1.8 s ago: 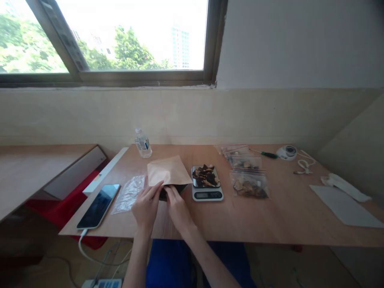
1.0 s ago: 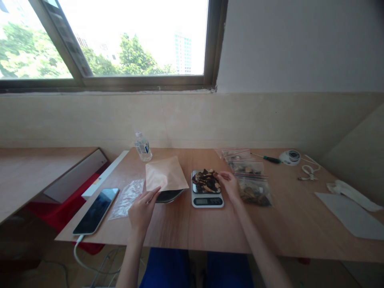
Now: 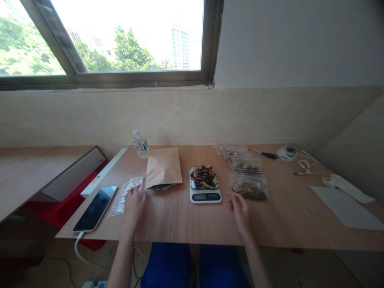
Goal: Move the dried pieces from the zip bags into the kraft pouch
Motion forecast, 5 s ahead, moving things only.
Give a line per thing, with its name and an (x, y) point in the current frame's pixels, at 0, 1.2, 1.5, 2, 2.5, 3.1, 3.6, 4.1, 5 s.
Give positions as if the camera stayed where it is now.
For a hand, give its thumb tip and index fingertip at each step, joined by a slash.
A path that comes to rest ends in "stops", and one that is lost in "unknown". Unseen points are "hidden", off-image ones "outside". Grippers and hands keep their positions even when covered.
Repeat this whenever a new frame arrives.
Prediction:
clear zip bag: (125, 195) (125, 195) (125, 195) (125, 195) (125, 195) (125, 195) (125, 195) (125, 195) (192, 185)
thin dark dried piece: hidden (202, 170) (199, 168) (199, 160) (162, 177) hidden hidden hidden hidden
left hand: (145, 192)/(141, 186) (143, 194)/(140, 193) (143, 194)/(141, 193) (155, 188)/(154, 179) (155, 177)/(156, 172) (151, 172)/(153, 168) (156, 179)/(158, 175) (143, 195)/(138, 192) (194, 206)/(198, 204)

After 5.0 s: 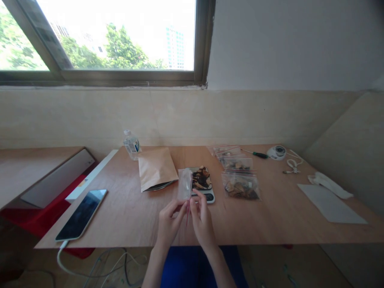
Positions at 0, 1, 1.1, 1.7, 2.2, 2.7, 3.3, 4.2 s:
clear zip bag: (185, 186) (174, 179) (177, 180) (184, 189) (185, 189) (181, 190) (180, 190) (185, 188)
heap of dried brown pieces: (200, 178) (195, 178) (197, 177) (197, 175) (195, 175) (193, 176) (194, 175) (192, 173)
left hand: (186, 207)/(191, 205) (167, 186)/(168, 192) (170, 186)/(171, 191) (177, 189)/(179, 194) (179, 188)/(181, 188) (175, 190)/(177, 188) (176, 191)/(177, 189) (180, 186)/(182, 186)
right hand: (193, 200)/(192, 191) (198, 183)/(200, 173) (198, 183)/(198, 174) (201, 182)/(197, 175) (201, 173)/(198, 167) (196, 180)/(197, 169) (198, 180)/(196, 174) (199, 166)/(195, 166)

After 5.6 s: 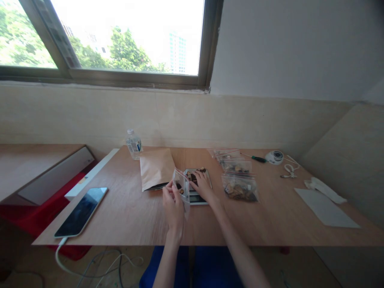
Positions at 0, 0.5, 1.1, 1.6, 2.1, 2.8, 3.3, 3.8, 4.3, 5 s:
heap of dried brown pieces: (194, 177) (194, 176) (193, 175) (181, 185) (178, 192) stops
right hand: (191, 181)/(192, 173) (198, 177)/(194, 177) (197, 168)/(194, 168) (179, 177)/(176, 177) (187, 177)/(186, 172) (190, 174)/(189, 169) (190, 170)/(192, 165) (194, 173)/(190, 174) (200, 175)/(195, 176) (187, 174)/(184, 168)

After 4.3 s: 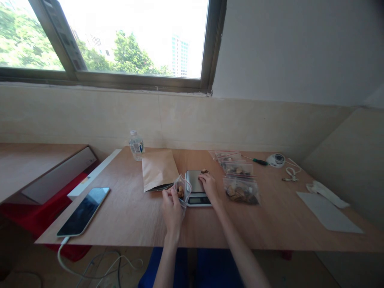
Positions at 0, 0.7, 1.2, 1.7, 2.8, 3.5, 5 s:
clear zip bag: (182, 192) (179, 194) (180, 194) (180, 194) (192, 199) (197, 203) (197, 205)
heap of dried brown pieces: (181, 193) (179, 194) (180, 195) (180, 195) (193, 204) (196, 208) (197, 210)
left hand: (174, 189)/(176, 191) (173, 190)/(174, 192) (172, 191)/(174, 194) (171, 191)/(174, 194) (176, 190)/(174, 185) (180, 192)/(183, 190) (182, 194)/(184, 195)
right hand: (201, 177)/(197, 177) (189, 176)/(186, 169) (205, 174)/(200, 172) (196, 176)/(191, 172) (209, 191)/(201, 187) (217, 194)/(212, 194) (214, 195)/(212, 193)

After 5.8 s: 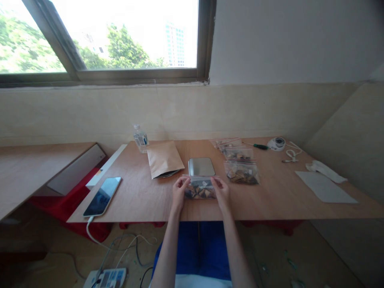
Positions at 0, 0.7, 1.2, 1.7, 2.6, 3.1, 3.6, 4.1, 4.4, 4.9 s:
clear zip bag: (200, 187) (201, 188) (200, 189) (200, 189) (199, 190) (197, 190) (196, 190) (198, 189) (198, 190) (236, 181)
heap of dried brown pieces: (200, 191) (201, 191) (200, 192) (200, 192) (199, 193) (197, 193) (195, 193) (198, 193) (198, 194) (237, 185)
left hand: (189, 180)/(191, 181) (191, 181)/(192, 181) (193, 182)/(193, 181) (195, 182)/(195, 181) (196, 184)/(197, 183) (196, 184)/(196, 184) (192, 182)/(195, 185) (185, 179)/(193, 185) (180, 179)/(192, 180) (177, 179)/(189, 184)
right hand: (212, 179)/(210, 179) (212, 180)/(211, 179) (210, 181)/(209, 181) (207, 182)/(205, 182) (204, 184)/(202, 185) (201, 183)/(200, 183) (200, 182)/(199, 182) (209, 180)/(205, 183) (217, 179)/(208, 185) (254, 168)/(247, 177)

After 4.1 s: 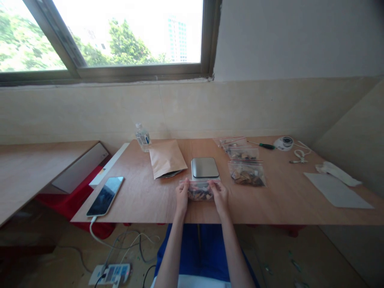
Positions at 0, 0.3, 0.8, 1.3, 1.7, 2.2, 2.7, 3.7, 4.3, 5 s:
kraft paper pouch: (167, 159) (167, 159) (167, 159) (167, 159) (167, 158) (168, 152) (160, 154) (180, 157) stops
clear zip bag: (200, 190) (201, 191) (240, 182) (243, 177) stops
heap of dried brown pieces: (200, 194) (201, 195) (241, 187) (242, 182) stops
left hand: (187, 180)/(196, 186) (182, 179)/(194, 181) (180, 179)/(191, 184) (175, 181)/(170, 176) (164, 176)/(161, 167) (160, 160)/(164, 155) (150, 138)/(150, 134) (172, 170)/(174, 163) (163, 163)/(166, 161) (167, 181)/(160, 178)
right hand: (212, 181)/(208, 184) (221, 180)/(211, 186) (260, 170)/(252, 178) (251, 178)/(251, 171) (251, 175)/(249, 168) (251, 175)/(249, 169) (251, 175)/(249, 169) (252, 175)/(249, 170) (252, 176)/(249, 169) (251, 179)/(250, 172)

